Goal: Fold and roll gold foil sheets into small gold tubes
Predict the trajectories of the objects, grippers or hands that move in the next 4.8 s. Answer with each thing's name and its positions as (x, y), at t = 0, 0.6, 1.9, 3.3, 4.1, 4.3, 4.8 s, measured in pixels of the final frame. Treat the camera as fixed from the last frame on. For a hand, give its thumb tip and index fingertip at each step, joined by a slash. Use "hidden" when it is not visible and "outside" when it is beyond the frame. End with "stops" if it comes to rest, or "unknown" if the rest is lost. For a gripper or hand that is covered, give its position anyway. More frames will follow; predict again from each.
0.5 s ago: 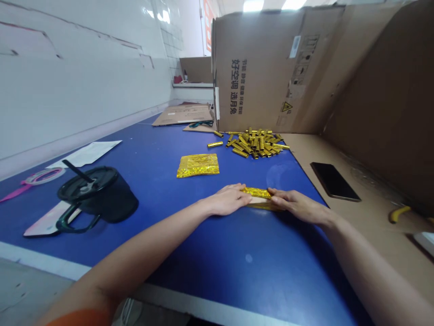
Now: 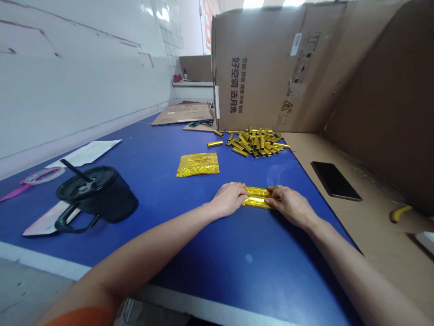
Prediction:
gold foil sheet: (256, 197) (256, 197) (265, 205) (263, 212) (257, 212) stops
left hand: (247, 197)/(250, 197) (246, 199)/(250, 198) (256, 220)/(266, 210) (259, 221)/(265, 212) (264, 258)/(262, 226) stops
right hand: (268, 199)/(270, 203) (268, 197)/(270, 202) (272, 195)/(276, 182) (262, 199)/(256, 189) stops

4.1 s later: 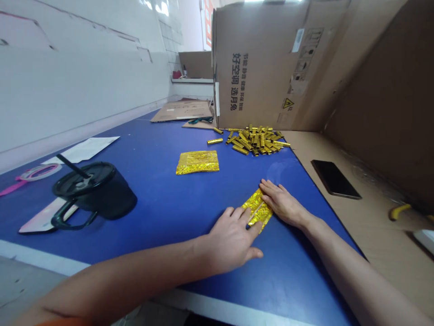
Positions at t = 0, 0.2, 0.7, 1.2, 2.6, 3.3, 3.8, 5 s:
gold foil sheet: (257, 209) (257, 209) (258, 209) (261, 206) (254, 200) (250, 199) (253, 199) (266, 198)
left hand: (264, 255)/(262, 224) (263, 256)/(262, 224) (262, 256)/(260, 224) (262, 256)/(257, 225) (238, 207)/(238, 207) (239, 207)/(242, 206) (237, 207)/(243, 206) (287, 220)/(265, 188)
right hand: (263, 197)/(257, 186) (264, 197)/(257, 186) (265, 196)/(259, 185) (274, 190)/(272, 181) (267, 195)/(269, 186) (256, 203)/(252, 193) (267, 192)/(263, 189) (269, 189)/(270, 182)

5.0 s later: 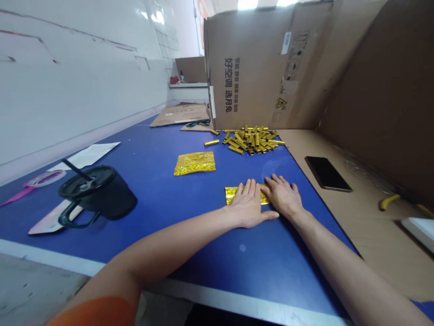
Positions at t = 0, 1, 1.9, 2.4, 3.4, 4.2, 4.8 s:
gold foil sheet: (260, 195) (248, 194) (246, 189) (252, 191) (254, 196) (256, 200) (254, 195)
left hand: (279, 215)/(260, 185) (260, 222)/(246, 191) unknown
right hand: (263, 186)/(265, 180) (248, 199)/(252, 186) (245, 207)/(253, 183) (249, 219)/(260, 205) (250, 221)/(258, 225) (243, 253)/(251, 234) (243, 251)/(249, 232)

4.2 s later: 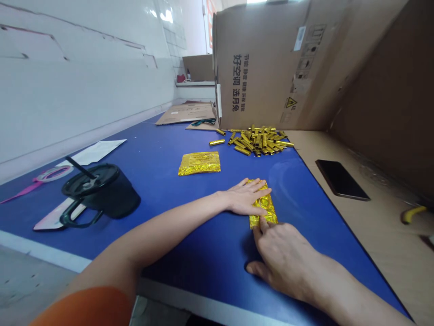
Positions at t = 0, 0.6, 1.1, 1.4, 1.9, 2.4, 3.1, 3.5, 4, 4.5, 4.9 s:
gold foil sheet: (263, 205) (262, 199) (262, 201) (262, 202) (261, 202) (261, 197) (259, 194) (259, 194) (261, 196) (260, 197) (261, 200)
left hand: (268, 214)/(272, 190) (264, 214)/(269, 207) (264, 224)/(269, 207) (266, 231)/(271, 206) (263, 247)/(268, 204) (263, 222)/(270, 206) (263, 240)/(267, 209) (262, 237)/(270, 202) (261, 234)/(267, 209) (259, 224)/(259, 213) (261, 228)/(259, 213)
right hand: (250, 263)/(258, 242) (250, 261)/(256, 239) (272, 216)/(275, 229) (282, 219)/(273, 223) (278, 220)/(264, 208) (278, 223)/(267, 210) (264, 220)/(257, 223) (266, 215)/(260, 220) (265, 213)/(260, 218) (266, 216)/(261, 221) (268, 210)/(262, 215)

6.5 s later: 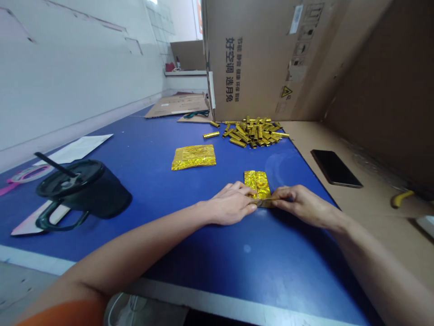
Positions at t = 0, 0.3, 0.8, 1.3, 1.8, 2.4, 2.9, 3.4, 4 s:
left hand: (257, 208)/(257, 206) (255, 206)/(255, 196) (252, 206)/(258, 195) (253, 199)/(253, 196) (256, 201)/(250, 197) (255, 201)/(247, 200) (254, 200)/(246, 202) (250, 199)/(252, 192) (248, 199)/(256, 195)
right hand: (273, 203)/(270, 210) (274, 200)/(270, 206) (271, 197)/(272, 203) stops

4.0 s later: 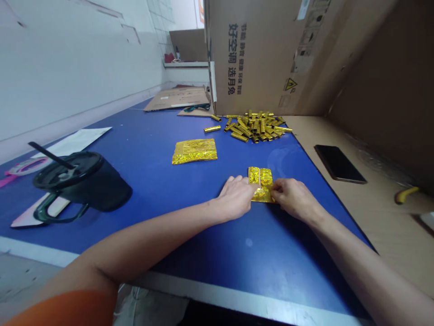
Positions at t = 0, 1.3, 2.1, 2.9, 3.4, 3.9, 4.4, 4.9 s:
gold foil sheet: (262, 185) (262, 183) (261, 178) (263, 175) (267, 187) (267, 187) (269, 184) (269, 189)
left hand: (250, 194)/(258, 190) (259, 200)/(258, 201) (255, 213)/(261, 194) (254, 209)/(251, 179) (248, 188)/(253, 178) (250, 187)/(250, 176) (252, 192)/(255, 175) (253, 196)/(257, 177)
right hand: (276, 192)/(272, 196) (274, 193)/(275, 192) (267, 196)/(262, 196) (248, 221)/(251, 201) (236, 242)/(236, 200) (234, 254)/(230, 208) (252, 210)/(251, 197) (247, 220)/(249, 208)

